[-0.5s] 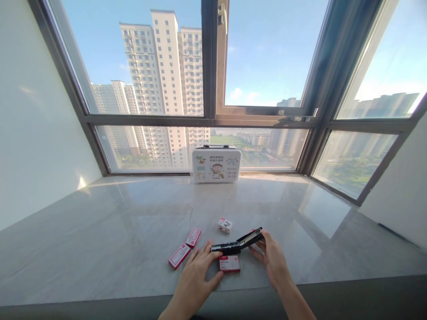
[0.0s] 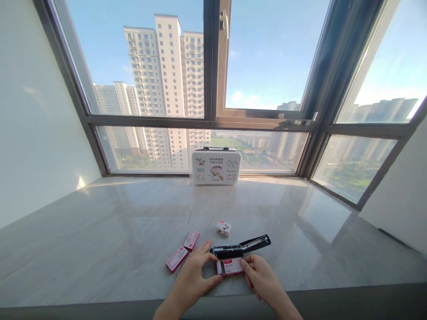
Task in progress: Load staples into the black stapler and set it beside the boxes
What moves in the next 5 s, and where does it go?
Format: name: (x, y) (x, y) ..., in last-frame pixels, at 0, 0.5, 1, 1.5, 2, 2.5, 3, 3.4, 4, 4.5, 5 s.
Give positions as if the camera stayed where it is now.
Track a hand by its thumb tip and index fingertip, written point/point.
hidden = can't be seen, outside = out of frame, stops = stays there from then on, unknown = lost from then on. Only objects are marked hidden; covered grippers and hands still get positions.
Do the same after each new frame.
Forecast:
black stapler: (239, 249) (239, 249) (239, 249) (239, 249) (237, 246) (226, 246) (228, 244) (242, 247) (256, 248) (236, 237) (213, 245)
pink staple box: (231, 267) (222, 265) (219, 266) (232, 267) (234, 264) (234, 266) (185, 261) (191, 261) (219, 260) (224, 247) hidden
pink staple box: (191, 240) (191, 240) (191, 240) (191, 240) (191, 240) (191, 240) (190, 241) (193, 241) (210, 238) (212, 231) (197, 232)
small white printed box: (223, 228) (223, 228) (223, 228) (223, 228) (223, 228) (223, 228) (223, 228) (223, 228) (223, 228) (223, 228) (206, 232)
left hand: (219, 279)/(218, 265) (219, 276)/(219, 263) (216, 276)/(216, 262) (223, 261)/(222, 273) (226, 258)/(226, 255) (235, 274)/(234, 269) (187, 259)/(187, 243) (194, 258)/(194, 239) (223, 257)/(215, 239) (227, 245)/(219, 228) (206, 245)/(207, 234)
right hand: (239, 258)/(242, 268) (221, 247)/(220, 251) (221, 263)/(220, 266) (236, 255)/(246, 274) (248, 234)/(248, 235) (222, 248)/(229, 240) (226, 245)/(232, 238) (241, 245)/(240, 240) (254, 239)/(254, 234) (232, 231)/(233, 228) (215, 244)/(211, 242)

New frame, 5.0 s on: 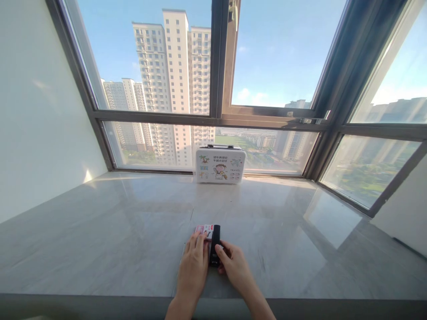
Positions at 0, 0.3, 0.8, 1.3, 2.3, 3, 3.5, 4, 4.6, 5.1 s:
black stapler: (215, 245) (179, 242) stops
pink staple box: (199, 231) (164, 230) stops
small white printed box: (208, 232) (173, 230) stops
left hand: (207, 245)/(209, 234) (169, 243)/(173, 235) (165, 242)/(170, 235) (166, 244)/(171, 236) (218, 248)/(220, 232) stops
right hand: (217, 245)/(213, 242) (179, 241)/(178, 248) (175, 244)/(173, 253) (175, 245)/(176, 248) (230, 251)/(234, 233) stops

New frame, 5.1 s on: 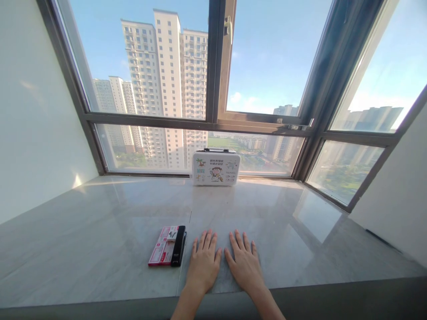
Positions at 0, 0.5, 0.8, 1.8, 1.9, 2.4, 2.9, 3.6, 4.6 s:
black stapler: (179, 245) (178, 245) (204, 237) (235, 236) (235, 236) (235, 236) (235, 236) (235, 236) (229, 234)
pink staple box: (167, 253) (167, 253) (167, 253) (168, 252) (169, 251) (227, 257) (222, 258) (232, 260) (225, 255)
left hand: (220, 250)/(219, 234) (219, 296)/(224, 277) (208, 271)/(213, 273) (191, 255)/(186, 239) (181, 261)/(175, 248) (219, 265)/(220, 251) (216, 265)/(218, 246) (218, 255)/(217, 253) (214, 242)/(213, 238)
right hand: (228, 250)/(231, 233) (175, 238)/(184, 221) (208, 240)/(200, 227) (273, 246)/(263, 243) (266, 251)/(259, 248) (233, 248)/(235, 257) (226, 257)/(223, 258) (241, 268)/(238, 256) (216, 235)/(215, 236)

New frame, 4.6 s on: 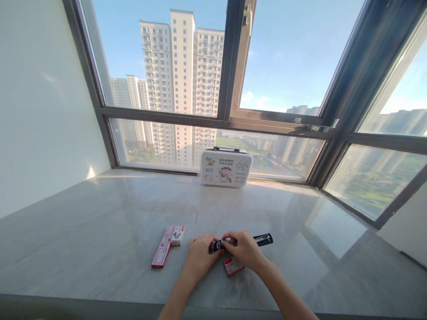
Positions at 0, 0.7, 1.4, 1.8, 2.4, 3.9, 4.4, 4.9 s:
black stapler: (239, 242) (240, 243) (225, 243) (259, 249) (239, 264) (232, 261) stops
pink staple box: (234, 266) (234, 266) (234, 266) (227, 268) (218, 271) (221, 284) (221, 284) hidden
pink staple box: (168, 235) (168, 235) (168, 235) (168, 235) (168, 235) (167, 232) (183, 270) (222, 263)
left hand: (222, 250)/(221, 244) (222, 252)/(220, 245) (219, 252)/(219, 248) (231, 288)/(257, 271) (234, 301)/(223, 260) (173, 237)/(180, 227) (181, 285)/(180, 276) (230, 292)/(225, 246)
right hand: (224, 243)/(223, 242) (242, 254)/(240, 254) (229, 251)/(234, 243) (255, 243)/(257, 244) (239, 261)/(233, 254) (232, 264)/(233, 253) stops

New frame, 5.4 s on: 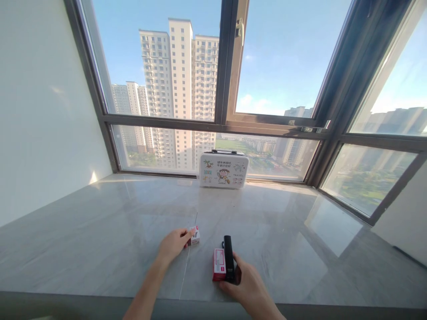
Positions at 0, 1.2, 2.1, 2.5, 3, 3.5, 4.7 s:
black stapler: (229, 259) (301, 252) stops
pink staple box: (220, 260) (294, 254) stops
small white printed box: (194, 235) (284, 238) stops
left hand: (194, 229)/(189, 244) (285, 230)/(282, 255) (218, 232)/(217, 220) (218, 237)/(216, 224) (219, 244)/(217, 230) (222, 259)/(219, 240) (223, 253)/(219, 235)
right hand: (225, 286)/(228, 256) (306, 275)/(298, 257) (233, 241)/(234, 229) unknown

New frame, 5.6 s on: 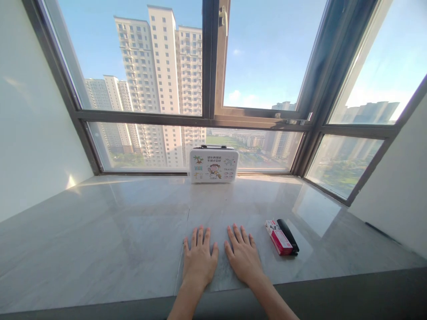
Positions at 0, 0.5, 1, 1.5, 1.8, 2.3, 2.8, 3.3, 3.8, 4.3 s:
left hand: (215, 244)/(210, 229) (218, 247)/(213, 230) (220, 245)/(214, 228) (219, 255)/(216, 236) (218, 249)/(217, 231) (218, 245)/(214, 228) (219, 234)/(214, 220) (216, 250)/(212, 231) (218, 243)/(213, 227) (216, 245)/(212, 228)
right hand: (227, 244)/(230, 228) (225, 239)/(228, 224) (227, 247)/(229, 231) (222, 231)/(227, 217) (223, 236)/(226, 222) (223, 231)/(226, 218) (226, 245)/(228, 229) (224, 237)/(226, 222) (225, 247)/(227, 229) (225, 239)/(227, 226)

